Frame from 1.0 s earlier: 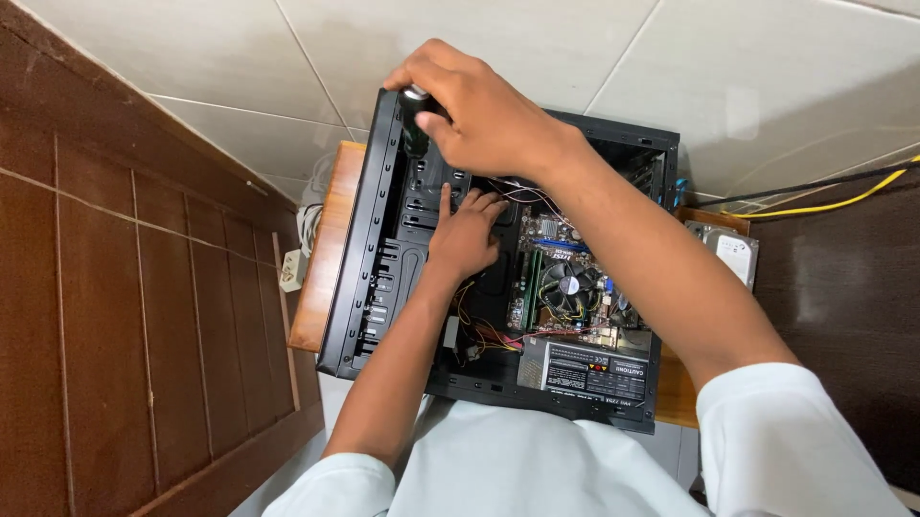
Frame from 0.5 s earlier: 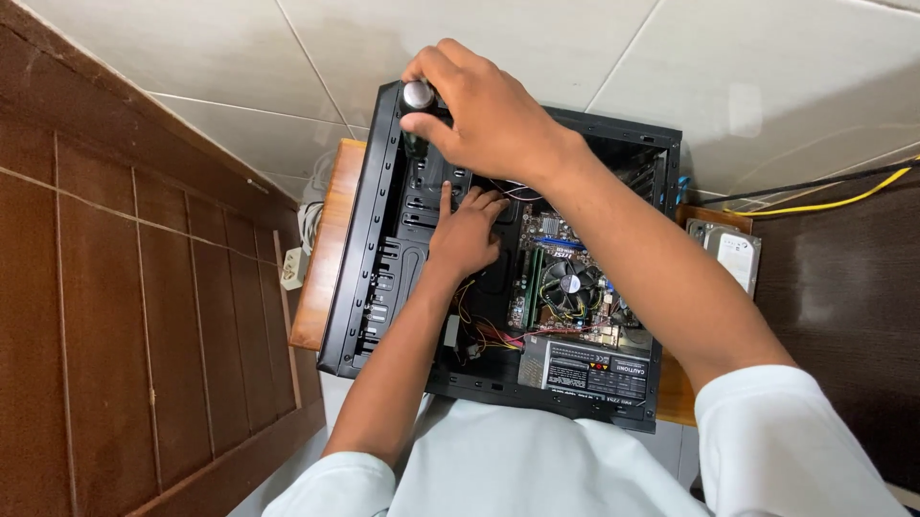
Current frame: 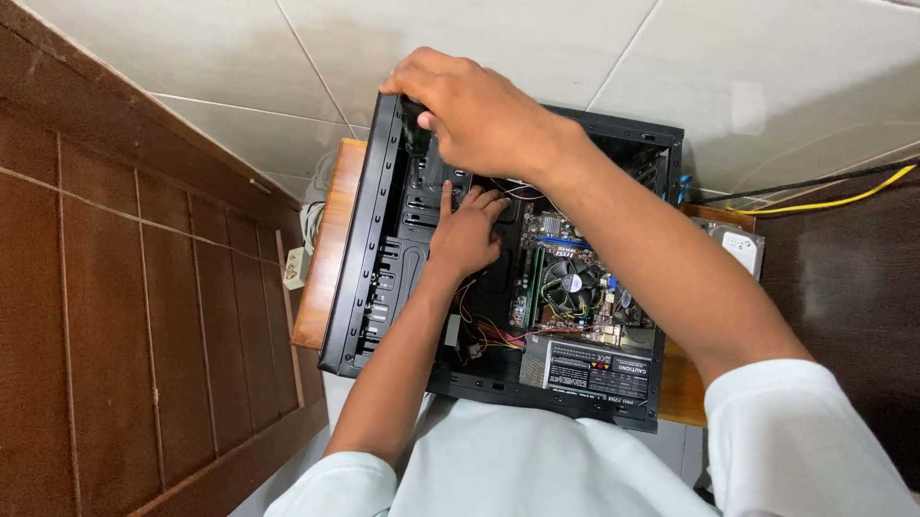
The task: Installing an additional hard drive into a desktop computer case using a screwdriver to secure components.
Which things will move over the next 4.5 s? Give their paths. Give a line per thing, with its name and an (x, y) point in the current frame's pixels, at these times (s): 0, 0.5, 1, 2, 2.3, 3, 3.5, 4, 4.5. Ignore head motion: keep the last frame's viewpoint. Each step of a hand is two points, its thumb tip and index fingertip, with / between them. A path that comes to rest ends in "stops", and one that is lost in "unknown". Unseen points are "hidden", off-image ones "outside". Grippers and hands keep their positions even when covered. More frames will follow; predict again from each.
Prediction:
green-handled screwdriver with silver cap: (414, 128) (412, 127) (414, 143) (412, 118) (408, 117) (407, 103) (458, 114) (505, 124) (549, 134)
left hand: (491, 239)/(506, 200) (491, 237)/(506, 199) (491, 240)/(507, 199) (491, 240)/(505, 201) (490, 239)/(506, 200) (499, 230)/(505, 218) (491, 239)/(505, 200) (492, 240)/(507, 201) (484, 220)/(454, 179)
right hand: (436, 119)/(388, 97) (392, 129)/(403, 92) (443, 136)/(371, 112) (373, 118)/(376, 102) (352, 86)/(389, 115) (366, 62)/(385, 116) (374, 146)/(406, 115) (364, 128)/(396, 105) (611, 114)/(617, 135)

